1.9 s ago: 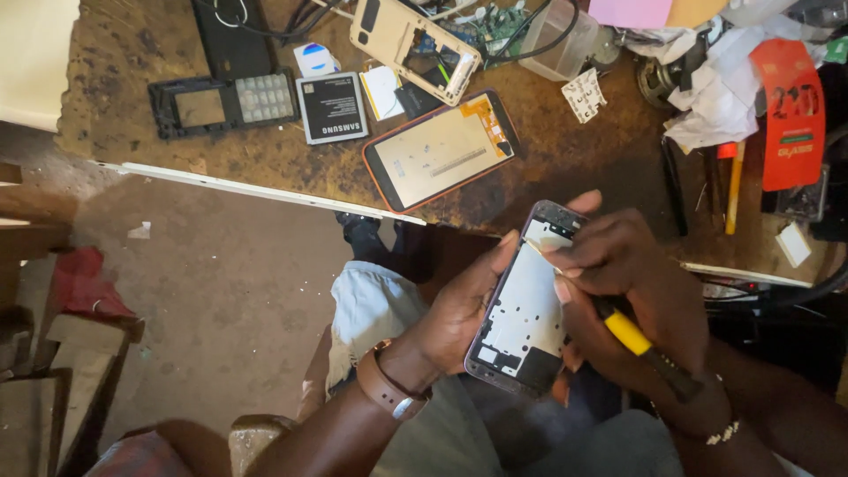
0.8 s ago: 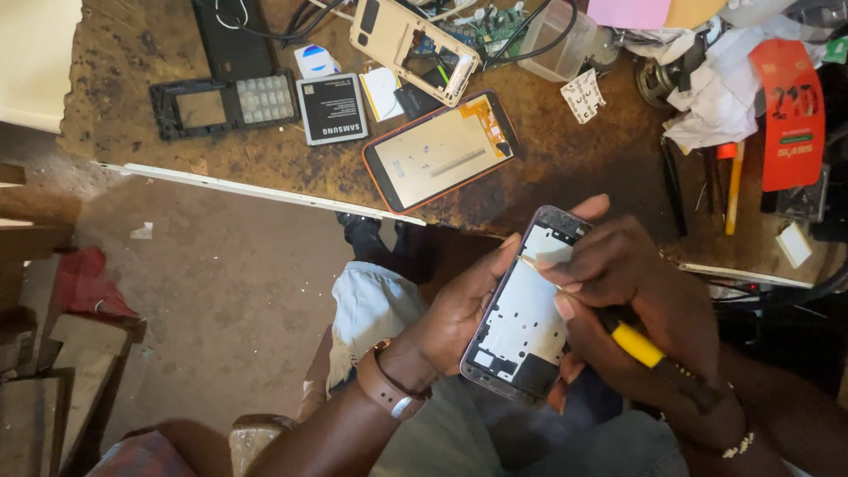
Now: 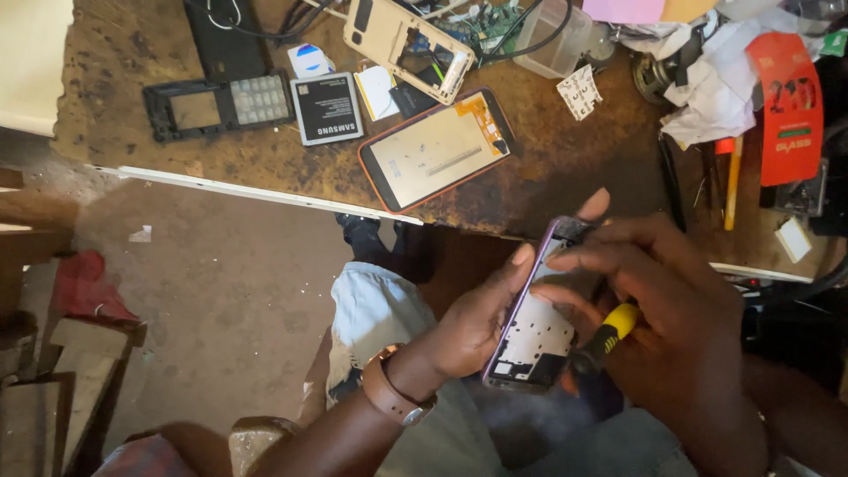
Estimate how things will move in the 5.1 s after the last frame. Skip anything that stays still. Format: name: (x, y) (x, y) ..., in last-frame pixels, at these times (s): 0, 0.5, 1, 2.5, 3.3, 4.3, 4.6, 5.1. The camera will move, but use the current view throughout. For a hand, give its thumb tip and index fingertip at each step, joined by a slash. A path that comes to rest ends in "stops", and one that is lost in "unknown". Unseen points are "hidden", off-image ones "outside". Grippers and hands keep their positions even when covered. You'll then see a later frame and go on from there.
purple phone frame with silver plate: (541, 305) (545, 306) (549, 306) (535, 303) (536, 299) (533, 285) stops
yellow and black screwdriver: (616, 325) (695, 316) (808, 324) (632, 355) (607, 365) (624, 322) (631, 326) (635, 323)
left hand: (533, 325)/(530, 250) (512, 247)/(592, 196) (498, 255)/(546, 234) (505, 234)/(556, 279) (506, 235)/(563, 267) (502, 235)/(551, 261) (529, 312)/(506, 233) (523, 310)/(503, 240)
right hand: (544, 292)/(558, 263) (628, 287)/(630, 334) (782, 345)/(788, 334) (559, 331)/(558, 319) (521, 344)/(511, 323) (518, 309)/(528, 294) (524, 302)/(532, 292) (525, 304)/(531, 300)

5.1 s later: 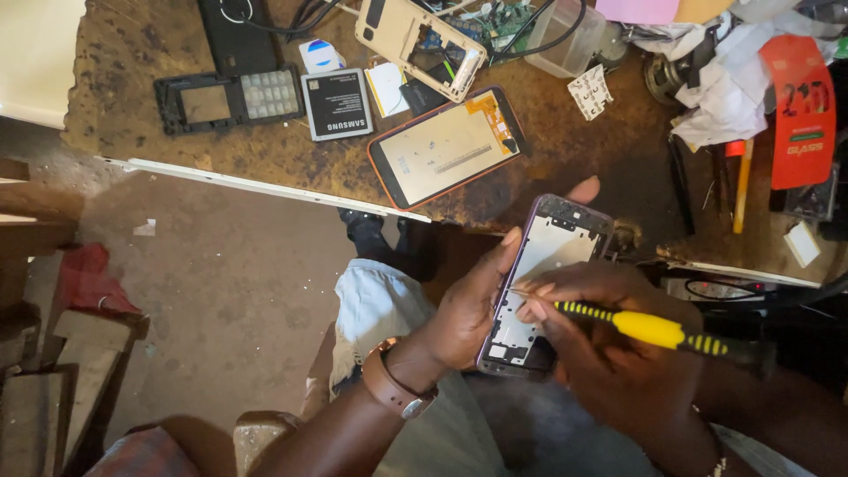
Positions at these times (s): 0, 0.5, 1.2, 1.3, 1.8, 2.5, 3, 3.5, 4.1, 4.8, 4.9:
purple phone frame with silver plate: (543, 286) (545, 287) (549, 291) (547, 295) (546, 303) (550, 300) (547, 291) (543, 288) (539, 276) stops
yellow and black screwdriver: (648, 329) (651, 334) (647, 343) (641, 348) (674, 315) (631, 340) (619, 320) (620, 356) (641, 409) (574, 431) (593, 425)
left hand: (530, 312)/(511, 241) (531, 314)/(513, 239) (532, 306)/(516, 240) (533, 308)/(518, 237) (524, 244)/(591, 280) (534, 322)/(519, 250) (522, 328)/(523, 243) (521, 294)/(515, 236) (499, 228)/(537, 234) (507, 222)/(567, 275) (507, 225)/(569, 288)
right hand: (535, 307)/(541, 303) (545, 302)/(544, 300) (545, 307)/(537, 297) (547, 310)/(534, 317) (567, 261)/(573, 257) (527, 331)/(544, 322) (518, 328)/(537, 324) (518, 323)/(500, 338) (608, 407)/(542, 320) (511, 395)/(482, 375) (530, 410)/(500, 360)

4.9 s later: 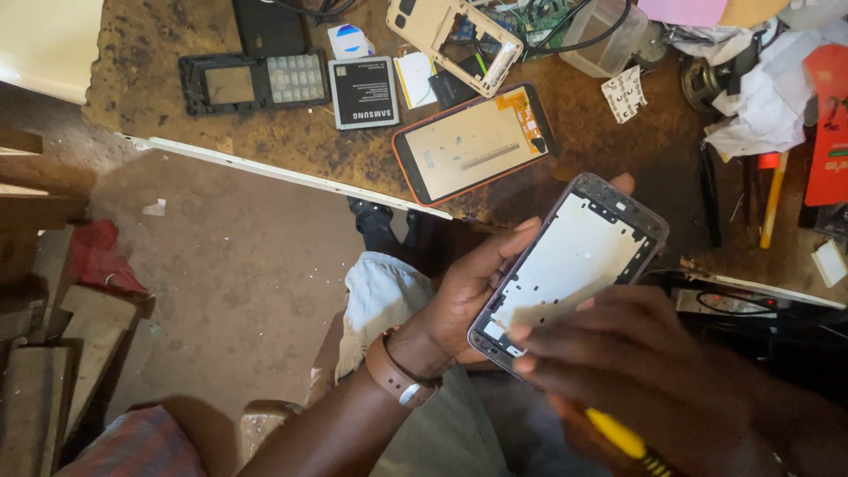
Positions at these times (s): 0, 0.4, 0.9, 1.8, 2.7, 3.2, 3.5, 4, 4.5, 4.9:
yellow and black screwdriver: (616, 435) (621, 419) (607, 401) (614, 387) (612, 388) (597, 402) (592, 401) (600, 403) (607, 390) (603, 397)
left hand: (531, 226)/(594, 294) (538, 226)/(599, 300) (530, 229)/(576, 287) (525, 226)/(601, 257) (531, 218)/(601, 252) (524, 223)/(579, 271) (524, 227)/(580, 276) (525, 227)/(566, 274) (537, 222)/(618, 214) (527, 226)/(570, 291)
right hand: (550, 415)/(522, 363) (560, 403)/(524, 351) (546, 374)/(522, 347) (552, 346)/(530, 341) (548, 346)/(525, 343) (532, 372)/(513, 371) (526, 371)/(505, 366) (536, 377)/(508, 369) (543, 342)/(526, 345) (539, 373)/(516, 376)

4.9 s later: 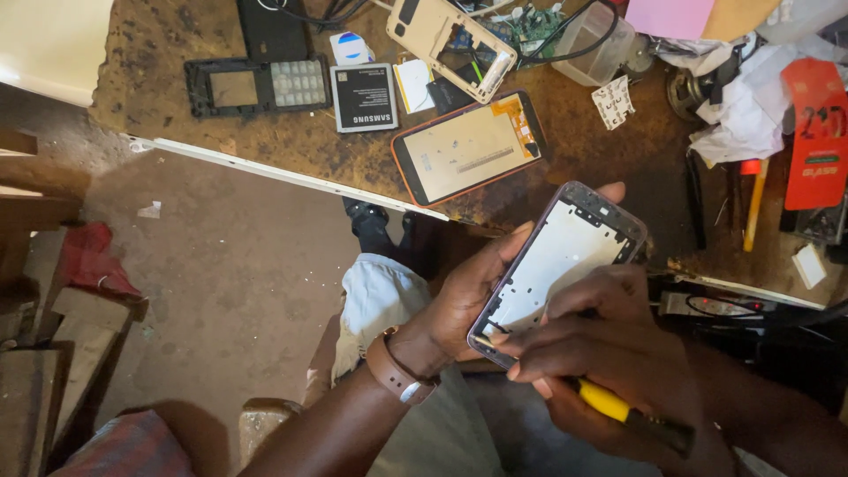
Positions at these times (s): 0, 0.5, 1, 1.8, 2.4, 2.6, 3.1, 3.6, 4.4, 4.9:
purple phone frame with silver plate: (558, 281) (560, 276) (559, 278) (562, 273) (559, 275) (555, 276) (557, 274) (552, 270) (689, 223) (652, 243)
yellow and black screwdriver: (603, 400) (604, 393) (599, 399) (620, 379) (603, 393) (615, 380) (618, 378) (715, 356) (761, 328) hidden
left hand: (525, 231)/(568, 295) (527, 230)/(600, 244) (527, 230)/(608, 253) (527, 224)/(566, 275) (521, 226)/(576, 281) (521, 226)/(572, 268) (519, 225)/(548, 279) (494, 214)/(617, 240) (589, 293)/(601, 278) (582, 264)/(554, 306)
right hand: (539, 376)/(516, 379) (539, 361)/(520, 358) (535, 370)/(517, 370) (556, 336)/(533, 343) (550, 371)/(520, 367) (555, 354)/(533, 343) (559, 342)/(530, 315) (605, 352)/(613, 302) (684, 284)/(665, 281) (643, 302)/(621, 269)

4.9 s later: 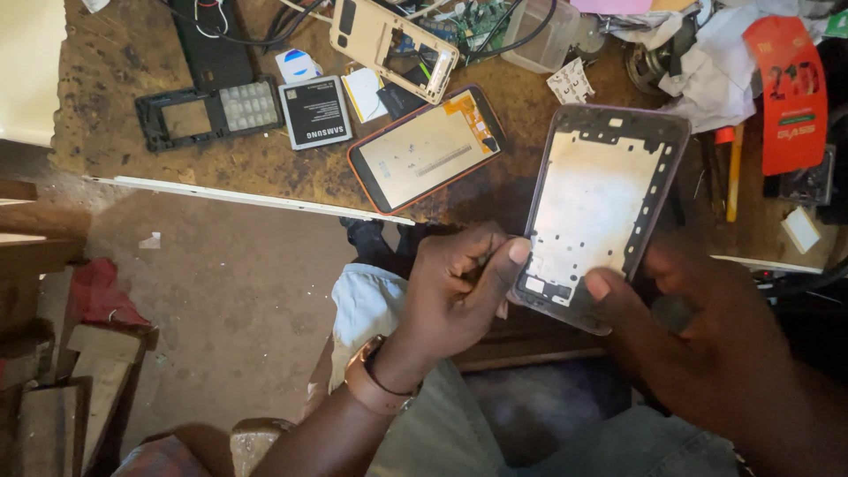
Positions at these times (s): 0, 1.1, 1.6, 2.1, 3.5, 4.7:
purple phone frame with silver plate: (598, 219) (526, 272) (526, 270) (539, 303) (521, 292) (473, 195)
yellow and black screwdriver: hidden (749, 250) (721, 300) (625, 361) (592, 377) (567, 261)
left hand: (525, 247)/(509, 291) (472, 231)/(610, 256) (479, 223)/(561, 159) (500, 259)/(526, 260) (493, 226)/(572, 199) (440, 217)/(487, 135)
right hand: (596, 278)/(579, 248) (755, 202)/(688, 215) (632, 335)/(712, 271) (547, 368)/(549, 330) (527, 349)/(540, 346) (525, 256)/(521, 246)

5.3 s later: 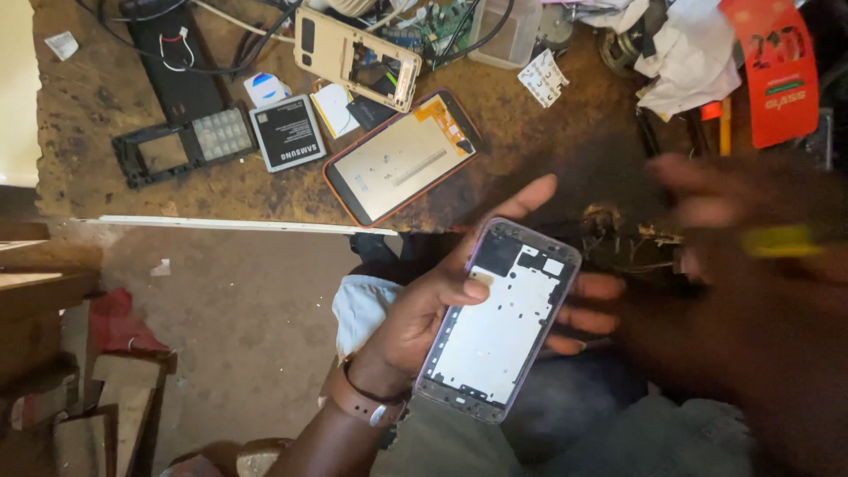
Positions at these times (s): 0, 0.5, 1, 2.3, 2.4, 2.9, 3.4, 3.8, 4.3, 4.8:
purple phone frame with silver plate: (498, 319) (469, 314) (456, 301) (474, 328) (472, 327) (467, 307) (473, 311) (479, 307) (482, 307) (484, 318)
yellow and black screwdriver: (779, 241) (647, 393) (559, 401) (618, 380) (630, 372) (597, 375) (569, 379) (556, 366) (559, 351) (591, 352)
left hand: (489, 289)/(558, 183) (399, 252)/(530, 199) (379, 262)/(499, 195) (405, 258)/(540, 225) (402, 259)/(535, 222) (391, 262)/(513, 201) (397, 272)/(511, 208) (412, 272)/(515, 204) (416, 262)/(526, 206) (410, 256)/(536, 209)
right hand: (603, 293)/(669, 182) (581, 336)/(566, 282) (519, 314)/(512, 313) (555, 327)/(554, 297) (561, 315)/(555, 290) (534, 315)/(539, 286) (523, 303)/(523, 296) (518, 297)/(525, 286) (521, 271)/(528, 270) (541, 315)/(535, 277)

